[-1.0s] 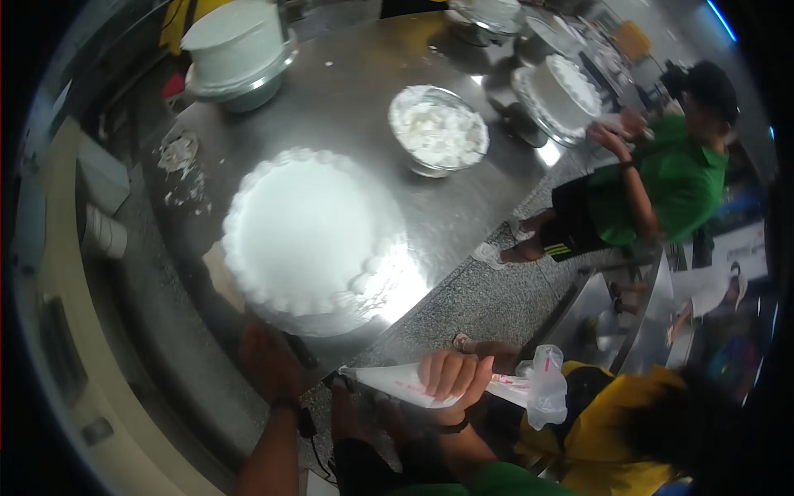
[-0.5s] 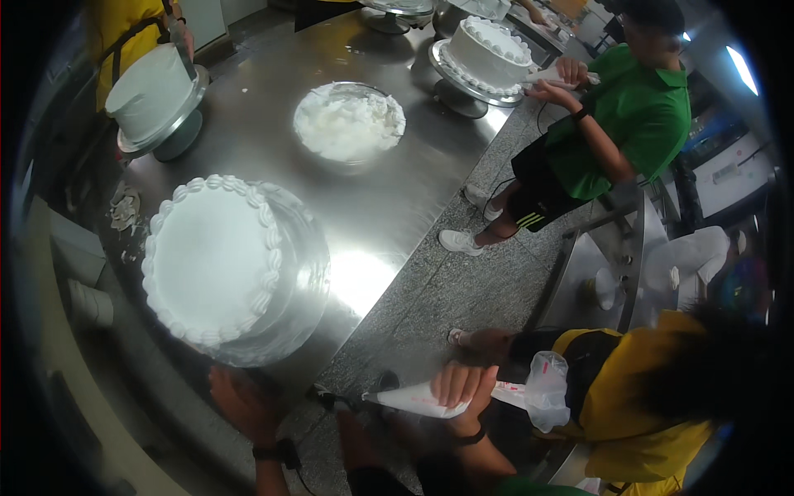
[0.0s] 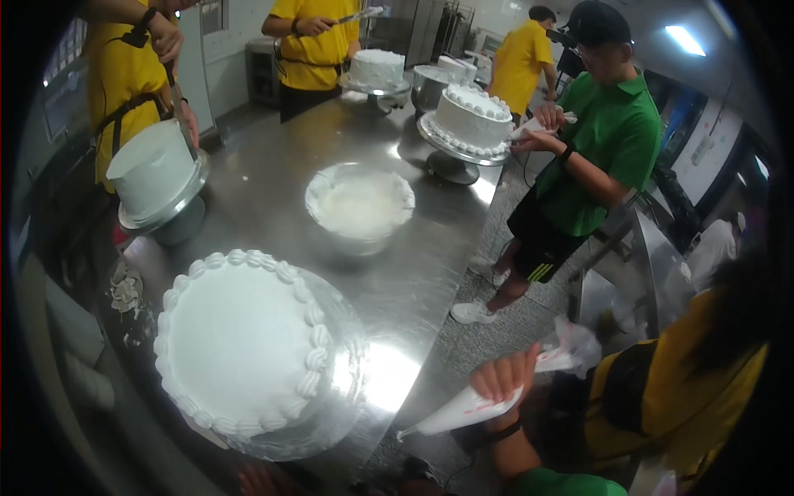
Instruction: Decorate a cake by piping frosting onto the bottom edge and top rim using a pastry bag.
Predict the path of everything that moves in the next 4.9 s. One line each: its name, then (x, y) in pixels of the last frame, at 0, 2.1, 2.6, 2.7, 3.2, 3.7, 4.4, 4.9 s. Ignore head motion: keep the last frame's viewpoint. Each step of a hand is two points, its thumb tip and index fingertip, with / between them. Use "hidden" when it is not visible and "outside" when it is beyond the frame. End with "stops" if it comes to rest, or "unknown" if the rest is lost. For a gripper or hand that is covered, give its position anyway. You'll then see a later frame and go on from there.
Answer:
white piping bag: (474, 404) hidden hidden hidden (430, 324) (442, 395) (404, 445) (396, 441)
white frosted cake with piped rim: (246, 345) (246, 345) (246, 345) (246, 345) (246, 345) (246, 345) (265, 352) (266, 357)
metal cake turntable with yellow base: (308, 378) (308, 378) (308, 378) (308, 378) (308, 378) (308, 378) (296, 388) (297, 394)
left hand: (290, 493)/(262, 472) outside outside outside outside (375, 447)/(356, 434) (383, 454)/(365, 438) (378, 458)/(367, 446)

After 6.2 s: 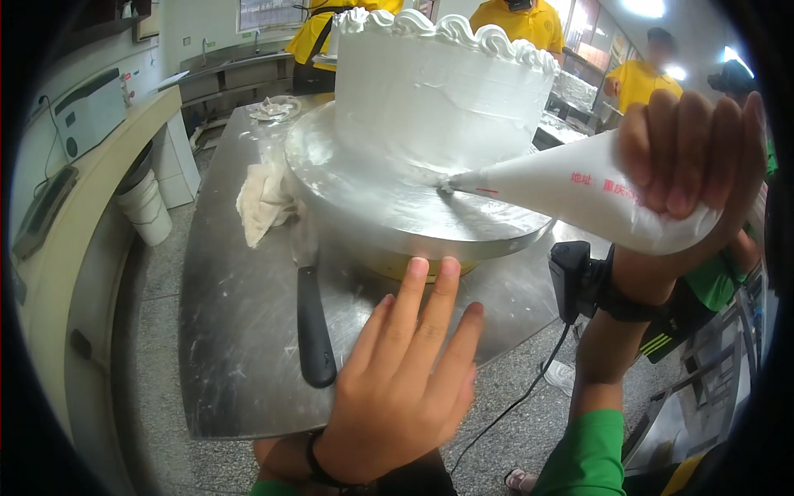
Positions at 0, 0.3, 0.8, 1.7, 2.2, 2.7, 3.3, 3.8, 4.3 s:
white piping bag: (591, 188) (586, 185) (593, 185) (607, 194) (577, 189) (577, 191) (580, 193) (572, 193) (583, 198)
left hand: (461, 365)/(465, 318) (465, 362)/(473, 319) (458, 365)/(464, 299) (452, 360)/(455, 290) (457, 364)/(464, 297) (462, 352)/(467, 307) (454, 350)/(460, 302) (449, 353)/(447, 297) (458, 358)/(469, 303)
right hand: (750, 126)/(713, 198) (729, 104)/(700, 179) (737, 169)/(699, 98) (747, 176)/(696, 211) (742, 127)/(694, 195) (747, 180)/(694, 196) (747, 151)/(695, 191) (742, 137)/(692, 206) (748, 141)/(698, 195)

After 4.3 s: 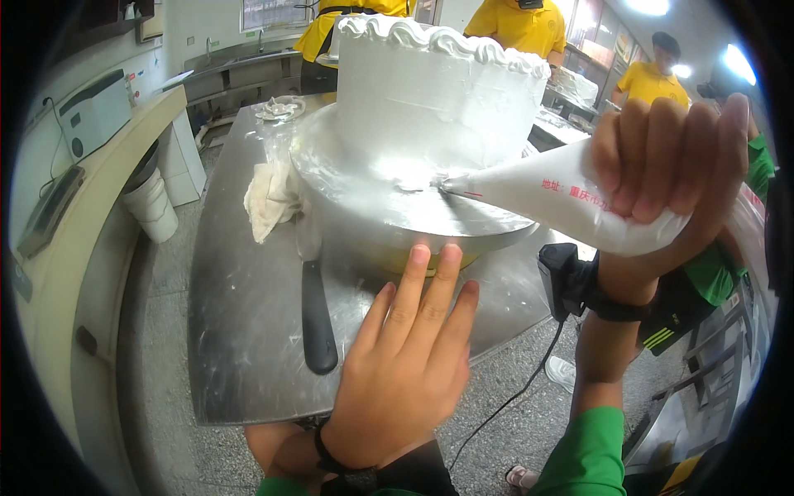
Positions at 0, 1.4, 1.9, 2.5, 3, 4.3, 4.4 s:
white piping bag: (568, 195) (569, 199) (565, 199) (572, 203) (564, 201) (635, 265) (630, 282)
left hand: (455, 347)/(465, 294) (457, 356)/(465, 299) (450, 349)/(453, 289) (453, 350)/(457, 292) (457, 351)/(464, 300) (467, 367)/(476, 316) (476, 382)/(487, 332)
right hand: (733, 139)/(682, 192) (744, 148)/(690, 216) (725, 149)/(664, 215) (748, 146)/(688, 219) (740, 145)/(678, 216) (762, 272)/(711, 322) (747, 324)/(698, 360)

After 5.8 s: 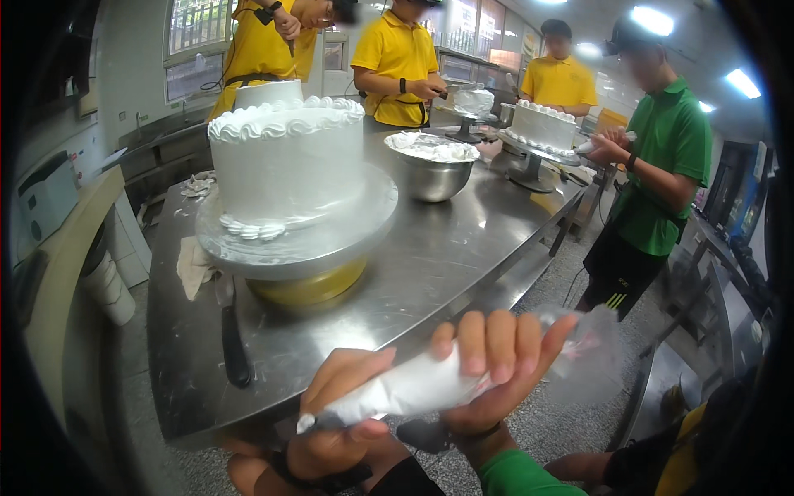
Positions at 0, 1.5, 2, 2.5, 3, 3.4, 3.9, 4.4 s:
white piping bag: (422, 384) (369, 223) (380, 222) (377, 224) (374, 227) (379, 229) (395, 219) (400, 215)
left hand: (393, 422)/(385, 360) (345, 340)/(332, 277) (348, 343)/(347, 281) (350, 346)/(351, 287) (350, 345)/(350, 289) (349, 345)/(350, 289) (347, 344)/(344, 289) (335, 342)/(309, 274)
right hand: (561, 320)/(526, 367) (541, 171)/(447, 234) (556, 167)/(455, 226) (542, 168)/(450, 227) (535, 166)/(453, 234) (526, 161)/(455, 239) (534, 150)/(467, 219) (536, 155)/(475, 216)

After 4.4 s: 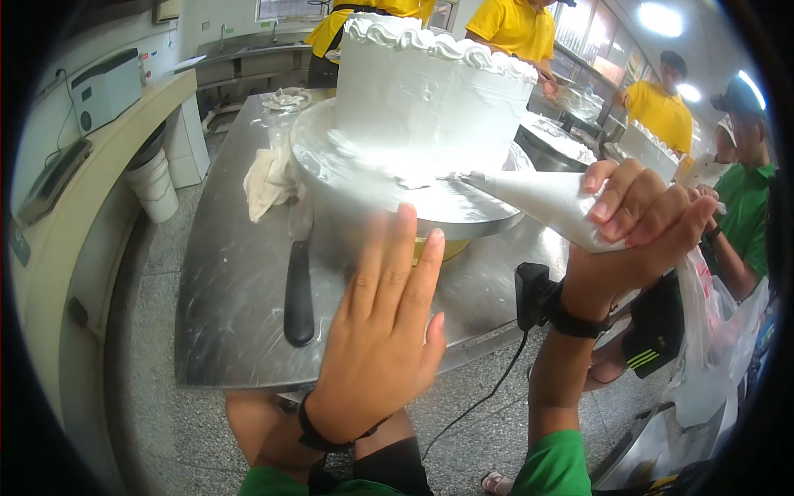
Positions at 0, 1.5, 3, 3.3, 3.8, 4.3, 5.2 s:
white piping bag: (566, 206) (532, 209) (547, 213) (549, 214) (545, 209) (555, 218) (541, 219)
left hand: (432, 321)/(438, 237) (432, 317)/(440, 240) (432, 321)/(449, 249) unknown
right hand: (706, 206)/(643, 239) (709, 224)/(619, 249) (714, 244)/(620, 256) (708, 226)/(630, 258) (697, 223)/(620, 253) (706, 244)/(626, 269) (701, 237)/(618, 264)

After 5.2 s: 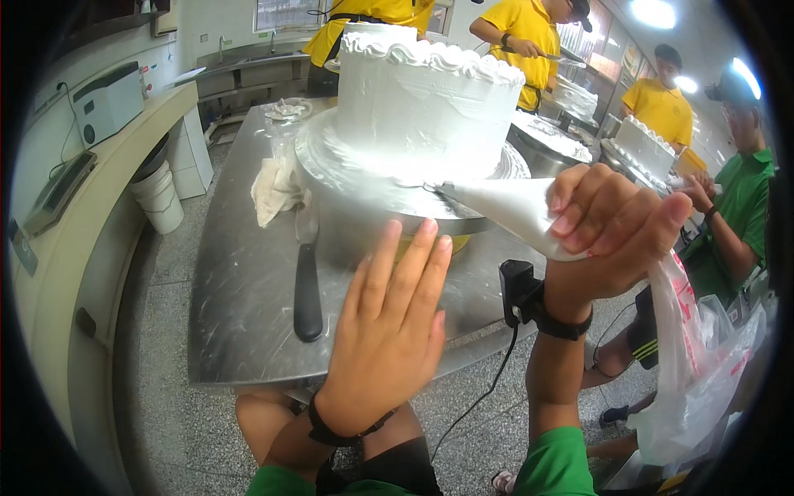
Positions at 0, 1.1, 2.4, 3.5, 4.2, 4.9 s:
white piping bag: (531, 212) (532, 205) (551, 205) (533, 210) (554, 206) (553, 209)
right hand: (687, 220)/(607, 251) (685, 211)/(605, 244) (701, 213)/(625, 235) (687, 217)/(611, 241) (695, 206)/(626, 235) (706, 220)/(632, 242)

